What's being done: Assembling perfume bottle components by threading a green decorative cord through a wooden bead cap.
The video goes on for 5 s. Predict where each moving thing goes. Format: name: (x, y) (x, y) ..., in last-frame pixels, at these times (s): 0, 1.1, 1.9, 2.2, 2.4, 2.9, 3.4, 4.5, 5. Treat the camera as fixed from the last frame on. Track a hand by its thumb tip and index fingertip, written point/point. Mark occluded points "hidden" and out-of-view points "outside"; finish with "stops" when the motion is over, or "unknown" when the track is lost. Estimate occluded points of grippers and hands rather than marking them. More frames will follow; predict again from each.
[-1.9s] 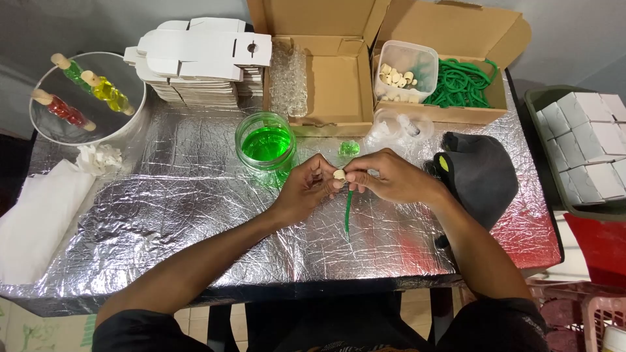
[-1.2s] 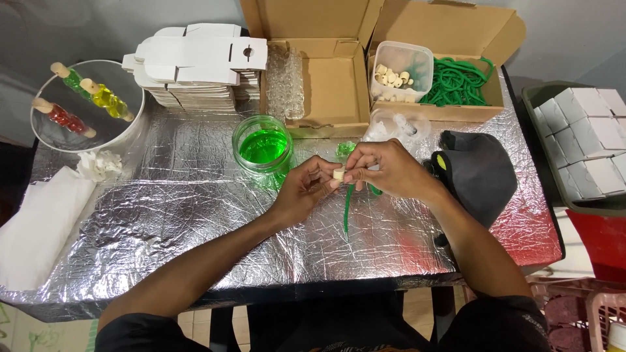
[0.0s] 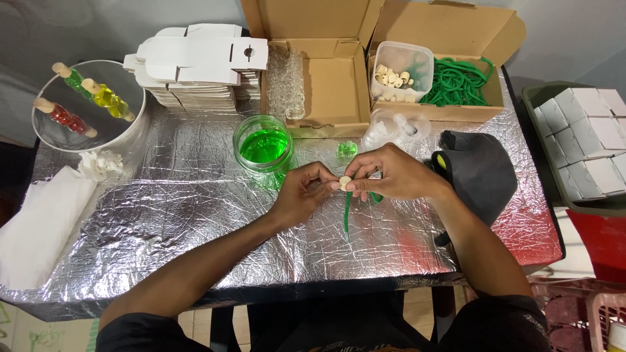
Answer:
left hand: (340, 185)/(340, 180) (342, 191)/(340, 172) (341, 184)/(337, 168) (340, 182)/(335, 168) (339, 182)/(335, 168) (341, 184)/(336, 171) (343, 184)/(338, 169) (341, 186)/(339, 175) (342, 189)/(334, 185)
right hand: (348, 191)/(345, 186) (349, 188)/(346, 182) (350, 185)/(342, 168) (352, 180)/(349, 171) (353, 181)/(351, 177) (354, 182)/(348, 184) (352, 184)/(343, 171) (350, 172)/(347, 177) (346, 181)/(340, 186)

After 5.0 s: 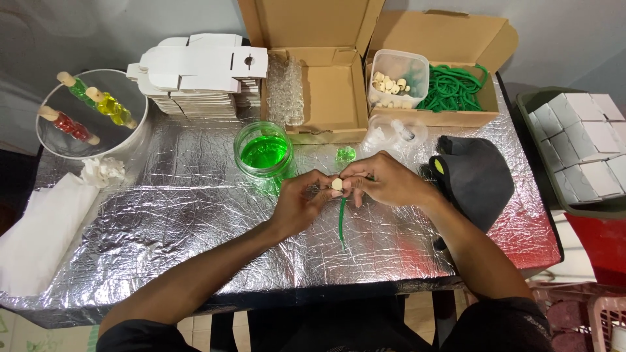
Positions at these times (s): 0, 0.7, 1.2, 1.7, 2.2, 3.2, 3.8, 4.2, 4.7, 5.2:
wooden bead cap: (337, 184) (346, 192) (348, 195) (362, 180) (348, 198) (341, 198) (336, 197) (332, 200) hidden hidden
green cord: (342, 209) (340, 211) (341, 212) (345, 194) (332, 213) (342, 184) (334, 196) (321, 212) (314, 228) (337, 216)
left hand: (341, 193)/(333, 189) (339, 196)/(339, 194) (338, 196)/(339, 199) (331, 193)/(331, 197) (341, 201)/(339, 198) (345, 199)/(348, 202) (337, 190)/(346, 196) (338, 192)/(344, 190) stops
right hand: (345, 186)/(339, 190) (349, 194)/(339, 194) (351, 198)/(338, 196) (364, 183)/(356, 186) (351, 200)/(341, 208) (353, 171)/(351, 172) (402, 147)/(390, 159) (351, 203)/(361, 187) (351, 187)/(356, 185) (341, 207)/(331, 155)

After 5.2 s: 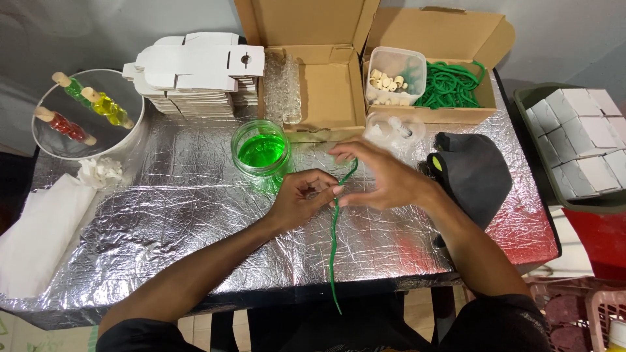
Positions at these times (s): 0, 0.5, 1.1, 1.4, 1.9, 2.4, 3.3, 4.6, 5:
green cord: (335, 215) (343, 212) (362, 188) (359, 184) (352, 166) (367, 154) (370, 148) (365, 197) (351, 177)
left hand: (340, 191)/(342, 188) (341, 188)/(338, 179) (338, 186)/(337, 178) (341, 189)/(340, 178) (338, 188)/(337, 182) (335, 186)/(335, 184) (331, 180)/(331, 177) (340, 190)/(342, 184) (337, 184)/(333, 173)
right hand: (340, 206)/(329, 154) (353, 179)/(338, 179) (356, 177)/(358, 183) (342, 206)/(337, 183) (364, 143)/(364, 156) (397, 110)/(398, 130) (416, 99)/(417, 102) (375, 158)/(375, 138) (333, 202)/(326, 152)

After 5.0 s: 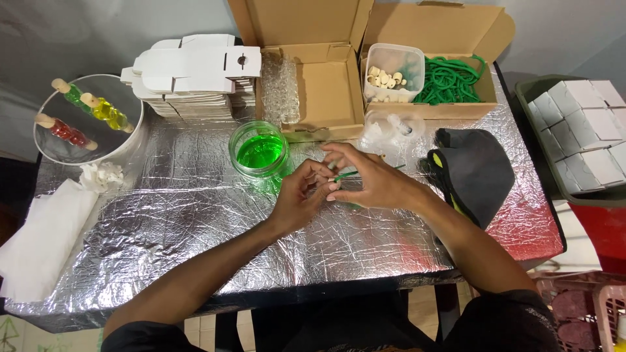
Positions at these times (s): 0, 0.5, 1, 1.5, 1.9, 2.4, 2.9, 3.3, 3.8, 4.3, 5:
wooden bead cap: hidden (327, 180) (325, 185) (323, 189) hidden hidden hidden hidden hidden (330, 200) (330, 200)
green cord: (350, 175) (345, 177) (331, 174) (349, 169) (380, 157) (371, 152) (367, 147) (365, 148) (350, 182) (338, 199) (337, 200)
left hand: (336, 182)/(332, 171) (331, 179)/(329, 173) (327, 178)/(339, 167) (336, 190)/(341, 188) (340, 209)/(338, 215) (335, 202)/(331, 208) (330, 194)/(333, 198) (330, 193)/(335, 193) (336, 193)/(333, 162) (332, 189)/(340, 178) (335, 188)/(342, 187)
right hand: (332, 201)/(324, 150) (347, 179)/(334, 177) (334, 176)/(328, 192) (363, 146)/(361, 164) (422, 98)/(421, 120) (406, 97)/(408, 105) (409, 96)/(406, 97) (407, 98)/(407, 99) (362, 149)/(360, 149) (338, 180)/(337, 181) (340, 174)/(340, 167)

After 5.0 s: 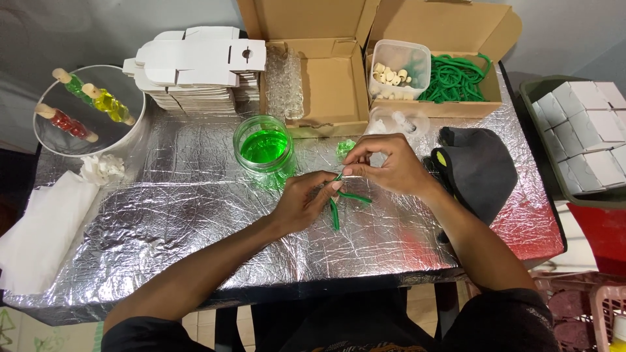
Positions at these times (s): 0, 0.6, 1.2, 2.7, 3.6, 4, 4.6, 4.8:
right hand: (344, 171)/(345, 164) (342, 170)/(341, 170) (339, 175)/(344, 177) (345, 177)/(351, 181) (347, 176)/(350, 179) (344, 180)/(344, 177) (344, 182)/(348, 181) (346, 177)/(350, 177)

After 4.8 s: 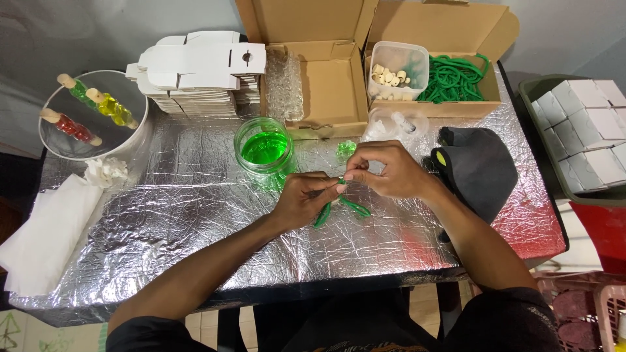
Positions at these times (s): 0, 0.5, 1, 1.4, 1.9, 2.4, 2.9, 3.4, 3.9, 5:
wooden bead cap: (335, 201) (334, 201) (334, 202) (332, 202) (332, 202) (333, 202) (338, 194) (343, 186) stops
small clear plastic stopper: hidden hidden hidden hidden hidden hidden hidden (399, 122) (417, 105) (429, 108)
left hand: (343, 188)/(344, 196) (336, 184)/(346, 188) (342, 191)/(349, 187) (339, 187)/(347, 186) (338, 188)/(345, 188) (339, 182)/(346, 183) (344, 190)/(350, 190) (338, 181)/(343, 184) stops
right hand: (346, 177)/(349, 177) (342, 182)/(346, 182) (342, 181)/(346, 179) (361, 142)/(360, 139) (377, 129)/(378, 114) (395, 131)/(385, 119) (394, 131)/(386, 119) (396, 129)/(389, 116) (410, 107)/(411, 98) (416, 109)/(424, 97)

